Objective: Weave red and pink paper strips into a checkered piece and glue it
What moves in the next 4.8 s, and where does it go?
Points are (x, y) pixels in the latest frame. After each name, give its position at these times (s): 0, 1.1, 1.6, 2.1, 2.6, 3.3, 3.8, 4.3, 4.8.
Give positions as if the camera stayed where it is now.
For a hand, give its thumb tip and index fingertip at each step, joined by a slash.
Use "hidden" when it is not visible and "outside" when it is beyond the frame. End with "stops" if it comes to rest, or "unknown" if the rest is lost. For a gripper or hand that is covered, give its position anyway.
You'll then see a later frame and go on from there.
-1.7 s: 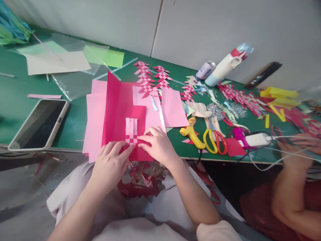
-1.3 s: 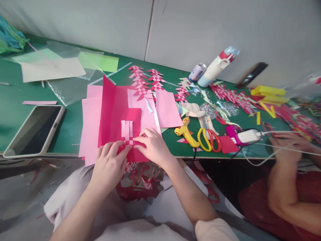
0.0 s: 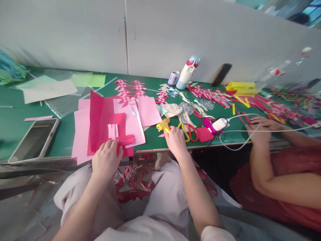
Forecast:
yellow hot glue gun: (165, 127) (148, 138) (132, 140) (132, 140) (132, 141) (133, 141) (135, 140) (138, 137) (146, 139)
left hand: (120, 146)/(118, 145) (113, 142)/(112, 147) (112, 143)/(111, 147) (112, 142)/(111, 148) (111, 143)/(111, 148) (111, 143)/(112, 147) (111, 142)/(111, 148) (112, 143)/(112, 148) (111, 148)/(116, 144)
right hand: (165, 131)/(168, 130) (150, 144)/(154, 150) (135, 143)/(138, 150) (136, 142)/(144, 150) (135, 144)/(141, 150) (135, 145)/(137, 150) (138, 143)/(140, 150) (141, 140)/(141, 148) (149, 141)/(150, 150)

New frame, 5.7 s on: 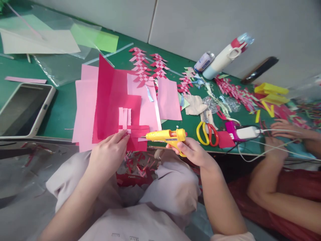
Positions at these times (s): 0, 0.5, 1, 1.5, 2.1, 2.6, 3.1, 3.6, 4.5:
yellow hot glue gun: (169, 137) (170, 136) (171, 136) (171, 136) (171, 137) (171, 137) (170, 138) (171, 137) (187, 132)
left hand: (122, 143)/(130, 136) (123, 142)/(129, 134) (123, 143)/(129, 135) (122, 142)/(129, 135) (120, 143)/(127, 132) (121, 144)/(130, 135) (122, 144)/(131, 135) (120, 141)/(126, 133) (121, 151)/(135, 138)
right hand: (177, 142)/(168, 149) (179, 142)/(170, 149) (179, 142)/(172, 150) (179, 142)/(171, 150) (179, 142)/(170, 150) (179, 142)/(170, 149) (179, 143)/(169, 150) (179, 143)/(170, 149) (195, 140)/(180, 143)

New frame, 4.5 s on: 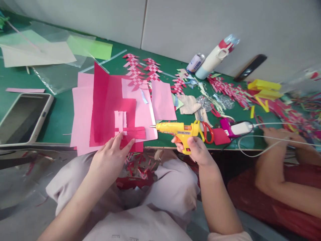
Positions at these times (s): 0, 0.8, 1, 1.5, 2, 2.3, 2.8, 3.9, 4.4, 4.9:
yellow hot glue gun: (180, 131) (174, 134) (173, 134) (171, 134) (170, 135) (169, 135) (164, 134) (158, 122) (154, 115) (149, 113)
left hand: (118, 153)/(132, 140) (121, 153)/(130, 145) (117, 153)/(127, 150) (118, 150)/(128, 141) (120, 152)/(129, 147) (123, 151)/(130, 139) (121, 154)/(124, 159) (123, 153)/(130, 141) (120, 143)/(125, 139) (120, 145)/(126, 138)
right hand: (187, 137)/(174, 142) (183, 140)/(171, 145) (182, 140)/(170, 146) (179, 140)/(167, 146) (179, 140)/(168, 147) (177, 140)/(166, 146) (171, 141)/(160, 146) (151, 135)/(152, 134) (150, 127)/(152, 124) (142, 125)/(146, 123)

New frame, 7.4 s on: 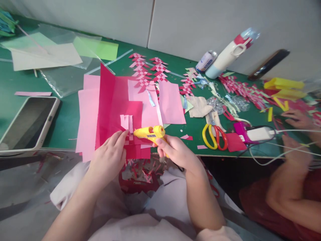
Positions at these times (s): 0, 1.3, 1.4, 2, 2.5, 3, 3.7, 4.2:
yellow hot glue gun: (151, 133) (152, 134) (152, 134) (150, 134) (149, 136) (169, 132) (180, 132) (178, 133)
right hand: (156, 138)/(158, 151) (156, 139)/(162, 153) (156, 139)/(163, 154) (155, 139)/(161, 153) (155, 141)/(162, 154) (178, 135)/(167, 146) (193, 136)/(175, 146) (191, 137)/(175, 148)

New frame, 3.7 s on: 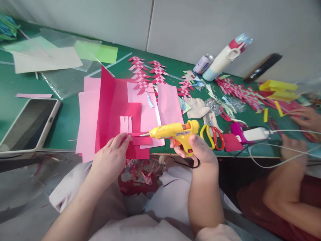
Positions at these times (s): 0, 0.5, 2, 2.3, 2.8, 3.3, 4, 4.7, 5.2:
yellow hot glue gun: (178, 133) (175, 134) (172, 132) (172, 132) (172, 132) (156, 128) (148, 127) stops
red and pink woven paper piece: (126, 131) (127, 131) (128, 132) (128, 132) (128, 134) (129, 140) stops
left hand: (120, 150)/(130, 137) (123, 148)/(130, 136) (123, 151)/(134, 142) (122, 152)/(133, 140) (118, 156)/(129, 153) (126, 165)/(134, 155) (130, 172)/(143, 158) (133, 167)/(140, 154) (133, 167)/(140, 153)
right hand: (190, 136)/(173, 147) (188, 137)/(174, 148) (186, 135)/(170, 149) (186, 135)/(170, 148) (186, 134)/(172, 147) (168, 131)/(152, 145) (159, 126)/(147, 144) (160, 125)/(147, 144) (159, 124)/(149, 145)

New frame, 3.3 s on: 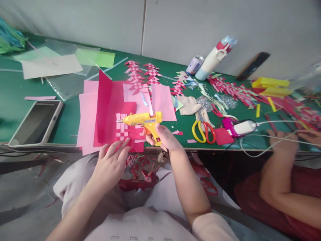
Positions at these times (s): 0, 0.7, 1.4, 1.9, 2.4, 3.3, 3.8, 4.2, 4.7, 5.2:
yellow hot glue gun: (146, 121) (140, 121) (140, 121) (140, 121) (140, 120) (140, 121) (140, 121) (141, 120) stops
small red paper sheet: (131, 128) (131, 128) (131, 128) (130, 129) (131, 140) (132, 140) (132, 139) (129, 132) (129, 130) (131, 130)
left hand: (122, 157)/(130, 149) (125, 163)/(137, 151) (128, 159)/(135, 147) (128, 159)/(134, 146) (129, 162)/(136, 155) (131, 159)/(139, 149) (135, 164)/(141, 159) (123, 155)/(125, 156) (124, 152)/(124, 146) (118, 140)/(116, 128)
right hand: (156, 123)/(144, 137) (149, 119)/(140, 137) (149, 119)/(140, 137) (148, 118)/(142, 138) (149, 117)/(140, 137) (149, 119)/(138, 135) (149, 119)/(139, 136) (150, 118)/(139, 135) stops

